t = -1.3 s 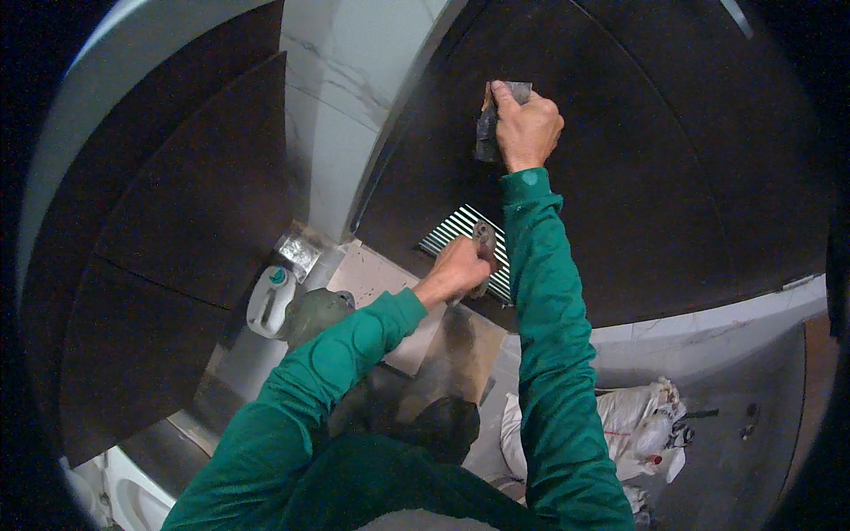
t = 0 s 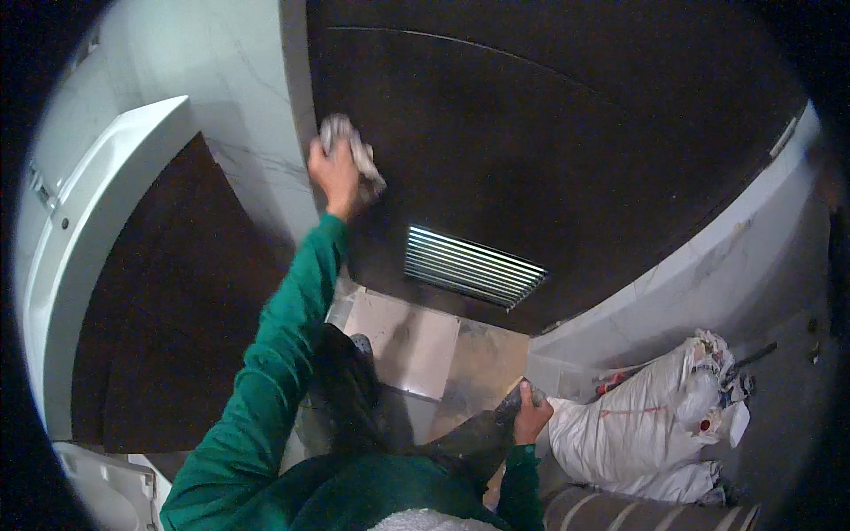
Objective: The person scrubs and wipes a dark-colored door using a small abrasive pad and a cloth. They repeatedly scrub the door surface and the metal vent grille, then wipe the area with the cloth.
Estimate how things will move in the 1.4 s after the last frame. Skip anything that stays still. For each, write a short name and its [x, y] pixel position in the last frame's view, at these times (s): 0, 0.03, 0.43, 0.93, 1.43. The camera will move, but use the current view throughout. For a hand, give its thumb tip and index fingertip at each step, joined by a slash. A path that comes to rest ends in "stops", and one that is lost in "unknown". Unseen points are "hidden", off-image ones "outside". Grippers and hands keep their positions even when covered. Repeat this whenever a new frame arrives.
grey cloth: [351, 151] [349, 127] [437, 176] [545, 91] hidden
left hand: [345, 124]/[337, 122] [343, 112]/[335, 109] [442, 216]/[462, 210] [542, 96]/[567, 82] [571, 50]/[594, 43]
right hand: [525, 381]/[525, 388] [526, 384]/[525, 391] [525, 383]/[522, 384] [527, 384]/[522, 386] [532, 370]/[529, 370]

